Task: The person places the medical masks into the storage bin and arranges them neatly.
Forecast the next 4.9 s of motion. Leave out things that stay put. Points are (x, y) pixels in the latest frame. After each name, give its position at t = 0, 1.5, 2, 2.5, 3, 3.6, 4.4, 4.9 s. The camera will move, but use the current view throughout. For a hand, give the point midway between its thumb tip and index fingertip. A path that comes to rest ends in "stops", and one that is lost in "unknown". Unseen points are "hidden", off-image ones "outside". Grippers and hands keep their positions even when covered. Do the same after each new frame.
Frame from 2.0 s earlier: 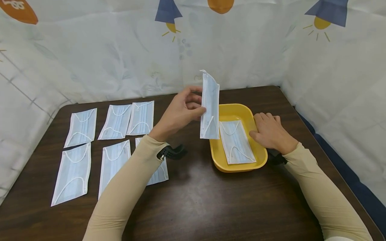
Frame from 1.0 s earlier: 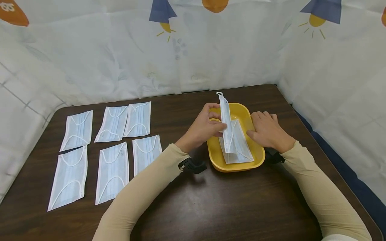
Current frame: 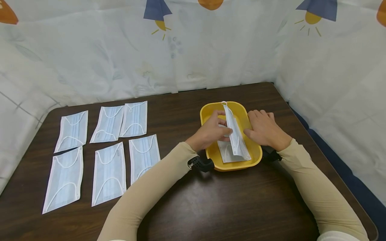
light blue medical mask: (235, 132) (236, 140) (218, 140) stops
left hand: (225, 122) (227, 124) (215, 111) (203, 110) (192, 117) (150, 119) (122, 130) (121, 136)
right hand: (243, 124) (243, 125) (243, 125) (242, 124) (240, 124) (238, 123) (232, 126) (232, 126)

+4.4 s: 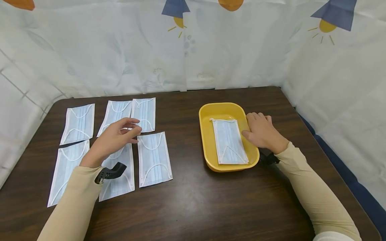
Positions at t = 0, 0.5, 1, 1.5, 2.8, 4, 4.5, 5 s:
left hand: (133, 126) (131, 132) (134, 135) (137, 141) (137, 145) (142, 148) (143, 147) (143, 150)

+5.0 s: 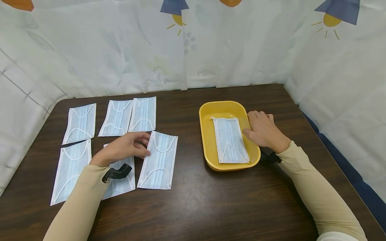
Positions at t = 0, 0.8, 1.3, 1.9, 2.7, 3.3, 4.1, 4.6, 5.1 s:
light blue medical mask: (159, 159) (158, 157) (159, 153) (159, 150) (159, 147) (159, 144) (161, 143) (162, 136) (170, 131)
left hand: (144, 149) (143, 149) (143, 144) (141, 142) (141, 139) (140, 137) (141, 135) (142, 128) (149, 122)

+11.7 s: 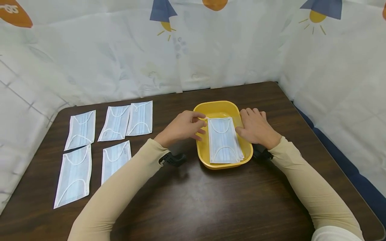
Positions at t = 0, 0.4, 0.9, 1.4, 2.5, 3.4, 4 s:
left hand: (200, 122) (190, 119) (169, 119) (153, 121) (117, 127) (100, 134) (95, 138)

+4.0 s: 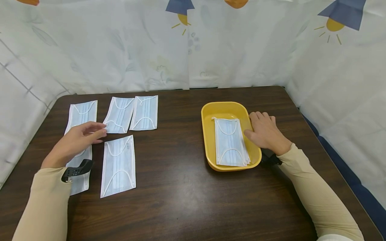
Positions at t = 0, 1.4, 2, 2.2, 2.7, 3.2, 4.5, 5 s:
light blue medical mask: (119, 165) (129, 162) (134, 161) (137, 161) (139, 162) (143, 161) (149, 157) (148, 156)
left hand: (98, 131) (105, 143) (115, 142) (116, 143) (119, 143) (122, 147) (128, 145) (126, 144)

